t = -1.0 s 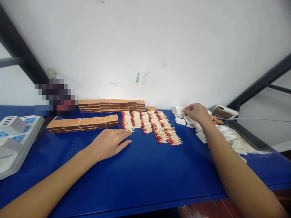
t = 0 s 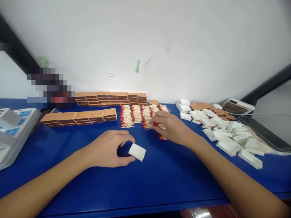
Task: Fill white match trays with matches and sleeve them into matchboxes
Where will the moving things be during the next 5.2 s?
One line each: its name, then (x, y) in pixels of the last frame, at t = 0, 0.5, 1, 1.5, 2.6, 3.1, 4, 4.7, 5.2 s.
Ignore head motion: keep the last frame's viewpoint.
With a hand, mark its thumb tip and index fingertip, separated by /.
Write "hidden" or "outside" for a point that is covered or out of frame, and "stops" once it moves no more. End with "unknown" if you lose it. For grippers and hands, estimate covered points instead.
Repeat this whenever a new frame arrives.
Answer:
white match tray: (137, 152) (137, 142) (137, 142) (137, 142) (137, 140) (137, 142) stops
small bunch of red-tipped matches: hidden hidden hidden (147, 130) (146, 128) (137, 142) stops
left hand: (132, 157)/(133, 147) (134, 149)/(131, 140) (134, 149)/(131, 140) (134, 148)/(130, 140) (135, 146)/(130, 139) (136, 148)/(131, 141) (135, 149)/(131, 140) (136, 150)/(132, 141) (138, 152)/(132, 142)
right hand: (151, 126)/(149, 127) (150, 128)/(151, 130) (148, 130)/(151, 131) (147, 130)/(150, 131) (147, 128)/(148, 131) (137, 143)/(140, 142) (145, 141)/(143, 143) (143, 143)/(144, 145) (141, 145)/(144, 145)

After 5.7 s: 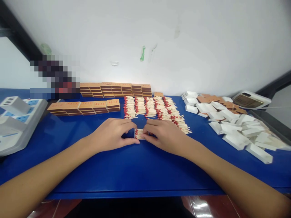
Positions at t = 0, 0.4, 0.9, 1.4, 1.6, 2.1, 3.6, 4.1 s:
right hand: (142, 134)/(146, 135) (143, 132)/(143, 134) (142, 132)/(142, 134) (150, 122)/(145, 123) (154, 120)/(153, 120) (149, 121)/(150, 124) (151, 118)/(152, 119) (150, 118)/(152, 119)

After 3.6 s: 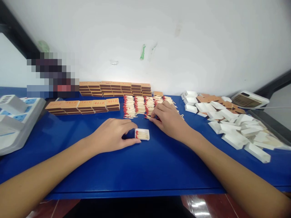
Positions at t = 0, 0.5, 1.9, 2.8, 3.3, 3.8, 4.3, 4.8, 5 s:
pinch of red-tipped matches: (150, 118) (150, 118) (141, 130) hidden hidden hidden hidden hidden hidden
pinch of red-tipped matches: hidden hidden hidden (149, 119) (140, 130) stops
right hand: (151, 117)/(152, 119) (150, 118)/(153, 119) (142, 129)/(143, 132) (151, 119)/(152, 121) (143, 129)/(143, 130) (141, 131)/(142, 134) (142, 131)/(145, 133) stops

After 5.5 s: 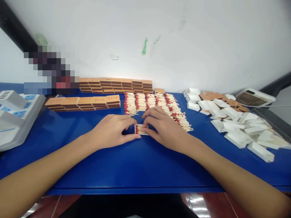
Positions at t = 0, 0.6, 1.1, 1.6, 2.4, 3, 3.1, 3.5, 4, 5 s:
pinch of red-tipped matches: hidden hidden (152, 115) (152, 116) (141, 128) (141, 129) (141, 129) hidden hidden hidden
right hand: (142, 127)/(145, 130) (144, 126)/(145, 128) (153, 115)/(153, 116) (154, 115)/(155, 117) (144, 126)/(144, 128) (144, 127)/(146, 130) (143, 128)/(146, 130) (147, 120)/(149, 123) (153, 115)/(153, 116) (153, 116)/(153, 118)

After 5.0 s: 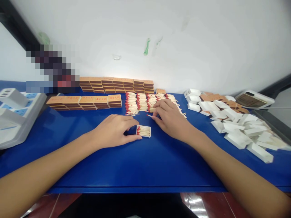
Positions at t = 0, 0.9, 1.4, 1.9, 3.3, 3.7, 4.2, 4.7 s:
pinch of red-tipped matches: (152, 117) (142, 125) (142, 127) (142, 128) hidden hidden hidden hidden
pinch of red-tipped matches: hidden hidden hidden hidden (154, 113) (143, 125) (143, 127) (143, 129)
right hand: (154, 116)/(154, 118) (147, 123)/(148, 126) (145, 126)/(146, 129) (146, 125)/(147, 128) (156, 113)/(157, 114) (146, 124)/(147, 126) (146, 124)/(146, 127) (145, 125)/(145, 128)

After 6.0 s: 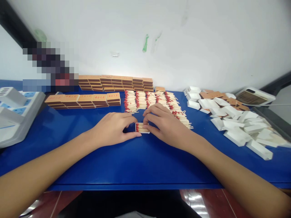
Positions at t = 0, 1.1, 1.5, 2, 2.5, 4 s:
pinch of red-tipped matches: hidden (150, 114) (141, 124) (141, 125) hidden hidden
pinch of red-tipped matches: hidden hidden hidden hidden (154, 111) (141, 124)
right hand: (146, 124)/(145, 127) (154, 113)/(154, 114) (147, 123)/(148, 124) (146, 125)/(145, 129) (155, 111)/(154, 112) (149, 126)/(140, 130)

